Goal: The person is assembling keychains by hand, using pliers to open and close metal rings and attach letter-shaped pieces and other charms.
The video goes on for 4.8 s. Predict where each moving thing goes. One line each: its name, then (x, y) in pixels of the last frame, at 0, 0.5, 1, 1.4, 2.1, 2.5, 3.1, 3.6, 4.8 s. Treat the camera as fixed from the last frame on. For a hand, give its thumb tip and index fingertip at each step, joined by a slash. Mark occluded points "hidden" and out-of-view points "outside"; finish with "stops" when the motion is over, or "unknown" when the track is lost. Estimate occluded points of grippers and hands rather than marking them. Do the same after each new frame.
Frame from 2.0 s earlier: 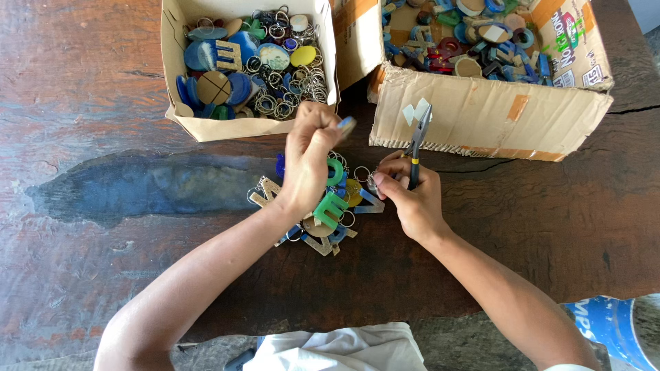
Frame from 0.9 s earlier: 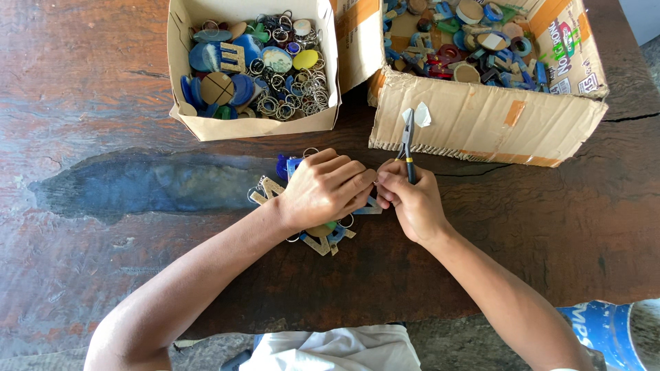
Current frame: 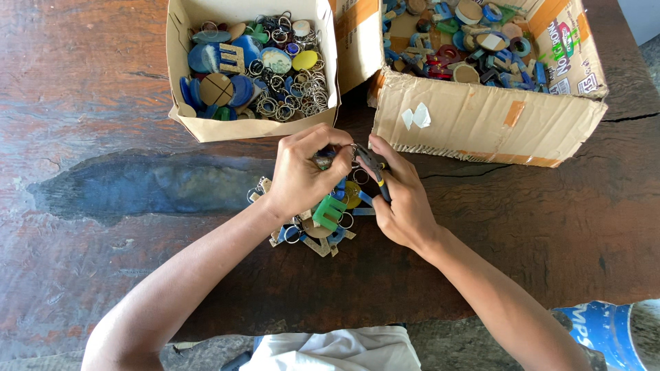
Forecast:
needle-nose pliers with black and yellow handles: (375, 173) (378, 178) (372, 179) (374, 178) (367, 191) (370, 188) (377, 183) (375, 188) (369, 194)
wood and resin letter O: (324, 162) (327, 163) (318, 159) (319, 161) hidden hidden hidden (328, 140) (345, 158)
metal key ring with chain: (351, 150) (355, 154) (347, 155) (348, 156) (339, 175) (339, 177) (345, 174) (333, 178) (338, 183)
left hand: (349, 147)/(354, 148) (354, 151)/(355, 153) (342, 150)/(346, 152) (343, 149)/(346, 153) (336, 172)/(328, 180) (339, 172)/(320, 183) (337, 159)/(343, 171) (323, 133)/(354, 123) (344, 145)/(365, 138)
right hand: (382, 193)/(361, 168) (387, 191)/(365, 192) (383, 190)/(364, 193) (383, 192)/(358, 189) (375, 199)/(369, 208) (384, 190)/(386, 201) (387, 185)/(392, 197) (378, 190)/(379, 202) (369, 193)/(365, 207)

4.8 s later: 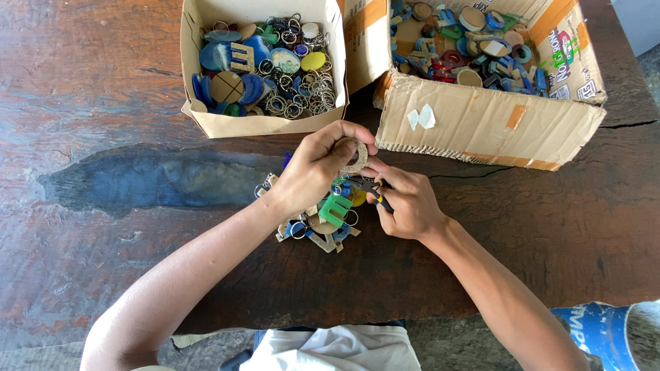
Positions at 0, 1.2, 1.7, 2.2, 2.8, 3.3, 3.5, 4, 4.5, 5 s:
needle-nose pliers with black and yellow handles: (375, 192) (382, 176) (381, 171) (383, 170) (384, 180) (383, 179) (390, 177) (390, 170) (385, 170) (386, 165)
wood and resin letter O: (353, 156) (352, 172) (357, 164) (363, 166) (367, 170) (363, 171) (353, 176) (331, 184) (318, 177) (318, 177)
metal key ring with chain: (344, 180) hidden hidden hidden hidden hidden (362, 160) hidden hidden hidden
left hand: (352, 143)/(372, 136) (351, 159)/(352, 155) (352, 150)/(356, 146) (357, 154)/(360, 149) (360, 157)/(363, 154) (360, 154)/(361, 154) (353, 158)/(355, 156) (339, 162)/(337, 164) (290, 55)/(307, 57) (320, 62)/(323, 64)
right hand: (375, 191)/(371, 204) (391, 181)/(391, 186) (387, 188)/(388, 180) (389, 185)/(390, 174) (385, 192)/(378, 203) (381, 193)/(373, 204) (387, 187)/(365, 178) (387, 179)/(366, 170) (380, 178)/(364, 168) (379, 173)/(363, 165)

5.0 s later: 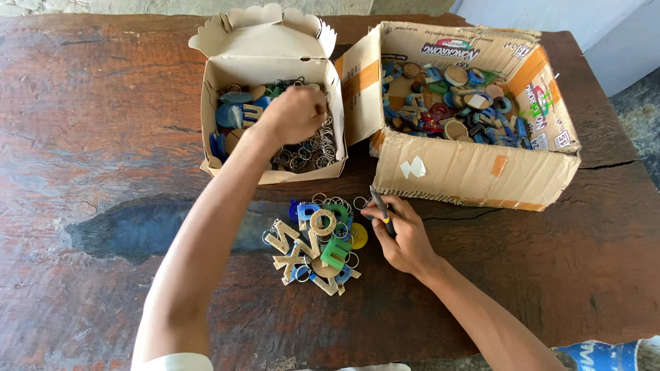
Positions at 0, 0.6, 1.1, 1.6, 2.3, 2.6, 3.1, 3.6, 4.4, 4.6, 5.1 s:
needle-nose pliers with black and yellow handles: (383, 211) (364, 233) hidden hidden (349, 231) (359, 230) (406, 216) (419, 213) (435, 210) stops
blue resin letter B: hidden hidden hidden hidden (515, 92) (461, 123) (399, 161) (417, 180) (382, 180) (378, 206) (373, 211)
metal key ring with chain: hidden hidden hidden hidden hidden (423, 154) (375, 197) (393, 212) (379, 208) (389, 217) (391, 208)
left hand: (322, 116)/(324, 117) (424, 82)/(412, 83) (444, 101)/(443, 111) (442, 98)/(448, 102) (499, 93)/(496, 104) (446, 128)/(455, 127) (382, 169)/(398, 162) (413, 191)/(422, 180) (370, 181)/(384, 183) (371, 196)/(368, 206) (387, 215)/(389, 206)
right hand: (377, 219)/(361, 211) (356, 236)/(359, 236) (361, 242)/(367, 244) (357, 252)/(376, 256) (349, 240)/(355, 236) (355, 233)/(359, 234) (364, 229)/(365, 210) (378, 222)/(379, 215) (390, 215)/(392, 207) stops

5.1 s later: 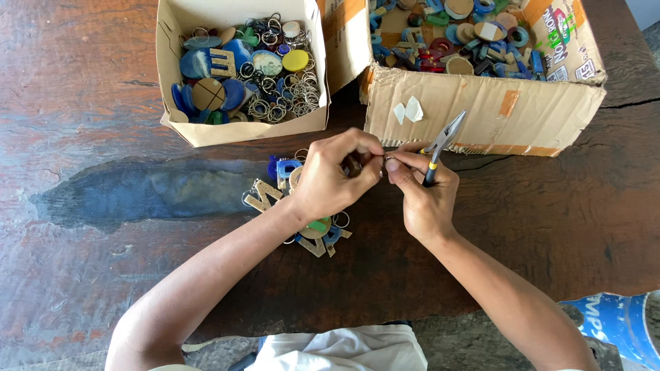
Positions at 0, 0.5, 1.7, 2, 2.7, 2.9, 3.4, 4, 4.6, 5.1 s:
needle-nose pliers with black and yellow handles: (436, 155) (431, 155) (387, 165) (388, 167) (390, 174) (389, 173) (389, 175) (378, 181) (388, 175) (398, 169)
blue resin letter B: (363, 158) (357, 165) hidden hidden hidden hidden (338, 167) (338, 151) (349, 157) (376, 156)
metal key ring with chain: (384, 156) (380, 159) (365, 153) (367, 159) (369, 154) (370, 155) (371, 163) hidden hidden (342, 157)
left hand: (379, 163)/(381, 152) (380, 159)/(380, 154) (361, 159)/(365, 150) (362, 156)/(368, 149) (366, 148)/(370, 148) (365, 153)/(369, 152) (363, 146)/(370, 148) (339, 153)/(365, 88) (347, 162)/(369, 105) (369, 146)/(380, 134)
right hand: (387, 163)/(389, 154) (384, 163)/(385, 155) (387, 170)/(376, 171) (392, 173)/(370, 176) (390, 178)/(368, 190) (391, 177)/(374, 191) (389, 178)/(374, 190) (379, 189)/(366, 200) (384, 182)/(368, 194) (393, 173)/(373, 181)

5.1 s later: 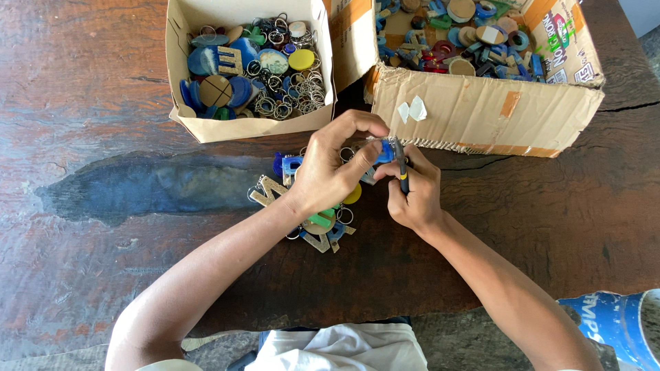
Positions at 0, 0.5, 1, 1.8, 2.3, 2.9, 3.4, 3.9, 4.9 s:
needle-nose pliers with black and yellow handles: (401, 167) (394, 164) (388, 166) (389, 161) (385, 165) (387, 171) (381, 167) (384, 161) (383, 162)
blue resin letter B: (382, 153) (378, 155) (363, 164) (362, 162) (362, 171) (361, 170) (341, 172) (305, 185) (299, 193)
left hand: (375, 143)/(387, 132) (369, 148)/(380, 141) (356, 154)/(359, 150) (361, 145)/(365, 142) (369, 148)/(373, 144) (370, 143)/(374, 137) (349, 149)/(359, 137) (325, 165)/(328, 156) (257, 67)/(265, 57)
right hand: (396, 171)/(377, 179) (400, 162)/(400, 177) (392, 159)/(384, 163) (394, 165)/(380, 144) (389, 176)/(382, 168) (386, 179)/(374, 200) (383, 182)/(357, 172) (388, 177)/(359, 157) (386, 177)/(358, 158)

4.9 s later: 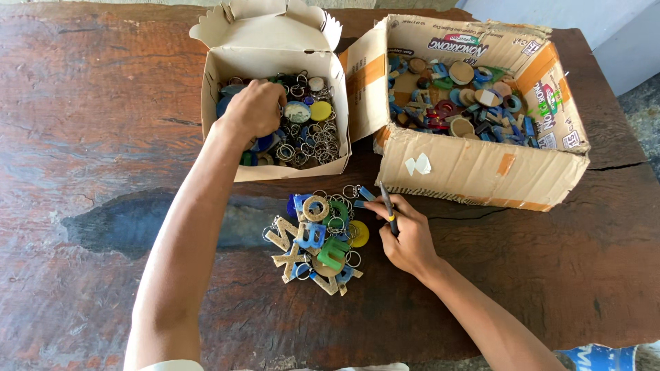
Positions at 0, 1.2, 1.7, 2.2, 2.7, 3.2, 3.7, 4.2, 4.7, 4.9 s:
needle-nose pliers with black and yellow handles: (389, 209) (355, 224) (354, 229) (354, 221) (392, 215) (413, 207) (431, 204) (434, 203) (430, 203) (426, 206)
pale wood and resin letter Y: hidden hidden hidden (449, 129) (391, 183) (404, 188) (377, 186) (366, 209) hidden hidden
metal key ring with chain: hidden hidden hidden hidden (364, 205) (384, 214) (379, 211) (381, 222) (384, 212) (380, 214)
left hand: (276, 113)/(284, 104) (436, 103)/(443, 106) (412, 106)/(415, 104) (465, 116)/(441, 117) (383, 162)/(382, 175) (387, 174)/(389, 184) (368, 171)/(373, 188) (364, 199)/(368, 197) (380, 215)/(384, 209) (377, 217)/(379, 212)
right hand: (391, 223)/(366, 204) (364, 230)/(359, 229) (365, 233)/(360, 230) (357, 228)/(352, 221) (368, 217)/(365, 217) (364, 225)/(367, 214) (383, 214)/(384, 206) (388, 210)/(387, 205) (385, 212)/(387, 206) (383, 216)/(385, 208)

